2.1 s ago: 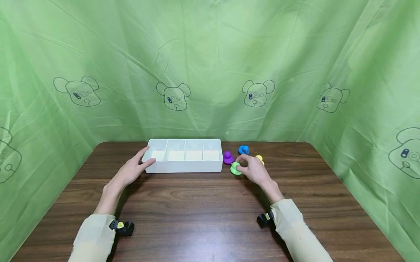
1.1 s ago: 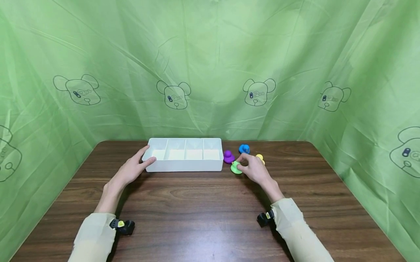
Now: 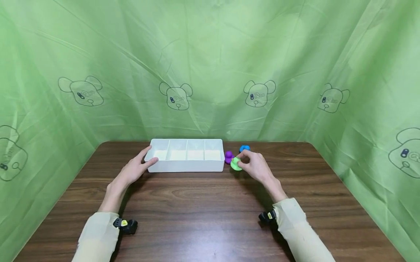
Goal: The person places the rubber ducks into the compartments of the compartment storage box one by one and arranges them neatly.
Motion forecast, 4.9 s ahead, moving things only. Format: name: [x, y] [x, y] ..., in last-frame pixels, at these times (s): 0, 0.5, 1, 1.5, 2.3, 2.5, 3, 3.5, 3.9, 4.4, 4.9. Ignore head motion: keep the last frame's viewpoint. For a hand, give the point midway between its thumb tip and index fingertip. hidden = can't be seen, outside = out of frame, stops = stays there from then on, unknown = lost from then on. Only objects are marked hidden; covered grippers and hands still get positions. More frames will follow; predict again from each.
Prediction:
green rubber duck: [236, 164] [229, 158] [221, 153] [211, 150] [192, 147] [187, 147] [174, 148] [166, 146] [158, 146] [153, 152] [157, 155]
right hand: [237, 161] [230, 156] [222, 151] [211, 148] [191, 145] [186, 145] [173, 145] [162, 143] [155, 143] [151, 151] [153, 156]

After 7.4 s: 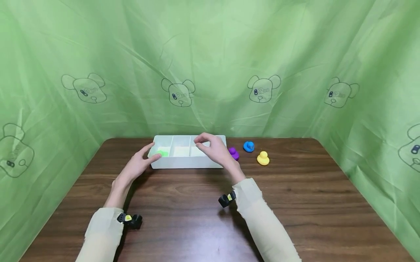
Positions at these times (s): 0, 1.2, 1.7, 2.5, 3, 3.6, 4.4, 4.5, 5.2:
right hand: [194, 144] [229, 146] [243, 148] [259, 151] [266, 152] stops

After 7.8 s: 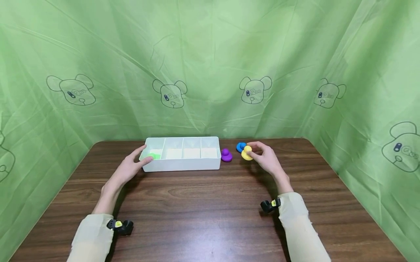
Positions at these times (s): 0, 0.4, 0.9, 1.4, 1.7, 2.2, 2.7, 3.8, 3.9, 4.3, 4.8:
yellow rubber duck: [247, 153] [243, 153] [237, 155] [230, 155] [228, 155] [225, 156] [217, 154] [195, 150] [193, 150] [185, 148] [178, 148]
right hand: [247, 149] [242, 149] [236, 151] [229, 152] [228, 152] [224, 152] [215, 151] [191, 145] [189, 145] [181, 144] [174, 143]

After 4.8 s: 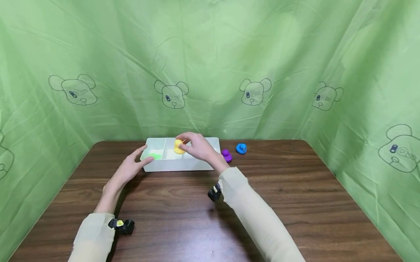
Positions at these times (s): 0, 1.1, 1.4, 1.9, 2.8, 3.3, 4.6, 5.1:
yellow rubber duck: [179, 147] [172, 151] [173, 152] stops
right hand: [175, 142] [168, 148] [168, 150] [170, 152] [169, 152] [172, 149] [192, 150] [204, 150]

